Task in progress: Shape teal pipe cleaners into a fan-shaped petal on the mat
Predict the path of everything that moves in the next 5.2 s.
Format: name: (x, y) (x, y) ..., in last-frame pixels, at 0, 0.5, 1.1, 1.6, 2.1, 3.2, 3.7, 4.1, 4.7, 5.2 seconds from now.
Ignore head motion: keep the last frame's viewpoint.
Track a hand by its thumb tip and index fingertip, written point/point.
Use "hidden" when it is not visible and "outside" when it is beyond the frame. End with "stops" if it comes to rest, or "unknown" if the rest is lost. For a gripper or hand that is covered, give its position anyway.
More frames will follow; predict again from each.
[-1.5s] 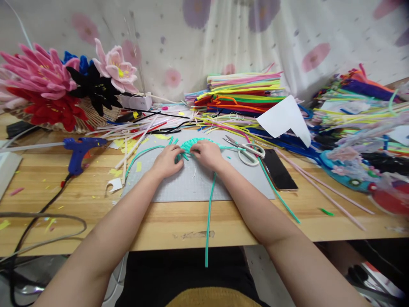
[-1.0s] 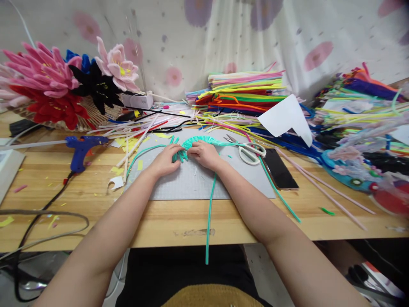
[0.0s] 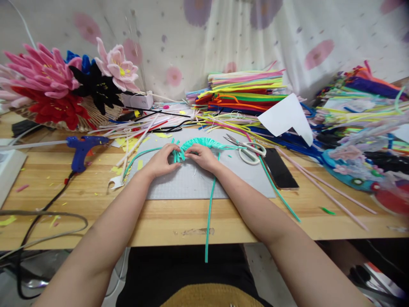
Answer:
left hand: (181, 164)/(180, 152) (177, 164)/(176, 156) (180, 163)/(178, 159) (180, 164)/(177, 159) (179, 164)/(179, 158) (178, 161)/(181, 156) (177, 157)/(181, 157) (178, 155)/(181, 156) (177, 158)/(182, 159) (178, 151)/(177, 150)

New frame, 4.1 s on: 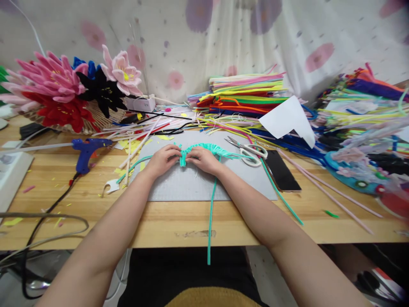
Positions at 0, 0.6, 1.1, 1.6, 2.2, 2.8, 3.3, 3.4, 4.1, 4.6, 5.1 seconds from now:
left hand: (179, 157)/(182, 158) (179, 160)/(183, 161) (179, 153)/(179, 152) (184, 158)/(180, 163) (178, 150)/(176, 157) (181, 153)/(179, 159) (178, 153)/(174, 163) (177, 153)/(171, 163) (180, 154)/(179, 151) (185, 162)/(183, 165) (176, 142)/(179, 150)
right hand: (186, 160)/(185, 162) (187, 161)/(186, 162) (187, 156)/(187, 158) (185, 158)/(187, 161) (186, 152)/(184, 159) (184, 157)/(183, 159) (178, 158)/(178, 152) (179, 158)/(180, 152) (184, 159)/(184, 153) (187, 157)/(185, 153) (187, 149)/(187, 150)

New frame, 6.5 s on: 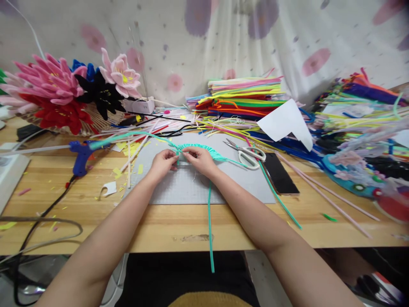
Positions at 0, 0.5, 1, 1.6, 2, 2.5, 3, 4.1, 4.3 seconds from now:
right hand: (183, 154)/(180, 154) (188, 160)/(189, 161) (187, 161)/(188, 162) (186, 161)/(187, 163) (184, 160)/(183, 162) (187, 157)/(187, 160) (188, 156)/(189, 158) (187, 155)/(187, 158) (186, 156)/(185, 159)

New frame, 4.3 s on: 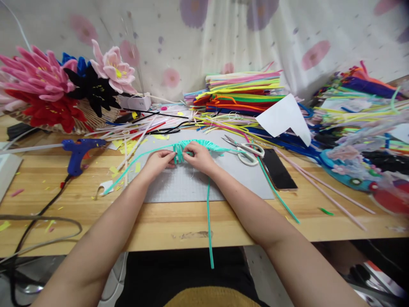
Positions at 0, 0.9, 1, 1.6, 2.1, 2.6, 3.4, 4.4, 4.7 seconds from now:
teal pipe cleaner fan petal: (192, 143) (201, 144) (200, 149) (191, 151) (182, 148) (180, 140) (186, 138) (196, 139) (200, 142)
left hand: (180, 153)/(177, 157) (165, 161)/(160, 153) (161, 164)/(156, 157) (167, 153)/(167, 157) (170, 150)/(168, 160) (172, 146)/(170, 151) (178, 142)/(173, 150) (182, 136)/(183, 146) (189, 137)/(187, 148)
right hand: (184, 153)/(183, 156) (176, 159)/(175, 148) (174, 159)/(172, 149) (175, 158)/(167, 144) (186, 156)/(197, 146) (184, 151)/(191, 128) (193, 139)/(197, 123) (195, 137)/(192, 130) (190, 127)/(194, 130)

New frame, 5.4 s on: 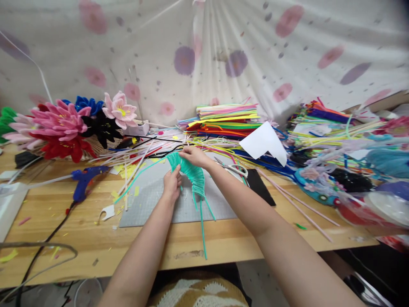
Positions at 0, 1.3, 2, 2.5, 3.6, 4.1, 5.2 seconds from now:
teal pipe cleaner fan petal: (190, 169) (186, 163) (175, 161) (174, 162) (171, 161) (174, 157) (172, 161)
left hand: (183, 163)/(176, 172) (169, 159)/(171, 170) (171, 167)/(175, 170) (171, 168)/(176, 172) (185, 163)/(184, 171) (191, 168)/(188, 176) (181, 166)/(185, 168)
right hand: (179, 154)/(182, 158) (186, 169)/(186, 160) (192, 154)/(198, 153) (194, 157)/(196, 157) (184, 162)/(186, 171) (188, 155)/(188, 159) (182, 171)/(183, 172)

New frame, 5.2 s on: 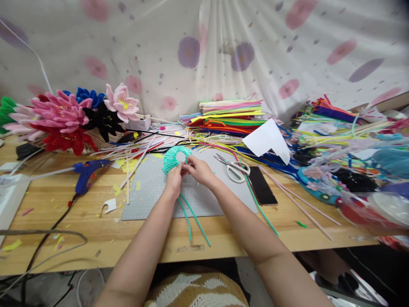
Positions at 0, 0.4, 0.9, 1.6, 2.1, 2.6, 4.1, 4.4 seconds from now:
left hand: (183, 161)/(187, 164) (178, 160)/(180, 161) (176, 158)/(180, 163) (183, 158)/(181, 164) (189, 161)/(185, 168) (177, 156)/(185, 165) (170, 158)/(175, 163) (169, 154)/(176, 160)
right hand: (184, 166)/(185, 168) (183, 170)/(187, 172) (187, 164)/(184, 162) (182, 164)/(179, 165) (183, 158)/(184, 159) (185, 162)/(186, 164) (175, 167)/(175, 171) (176, 165)/(173, 167)

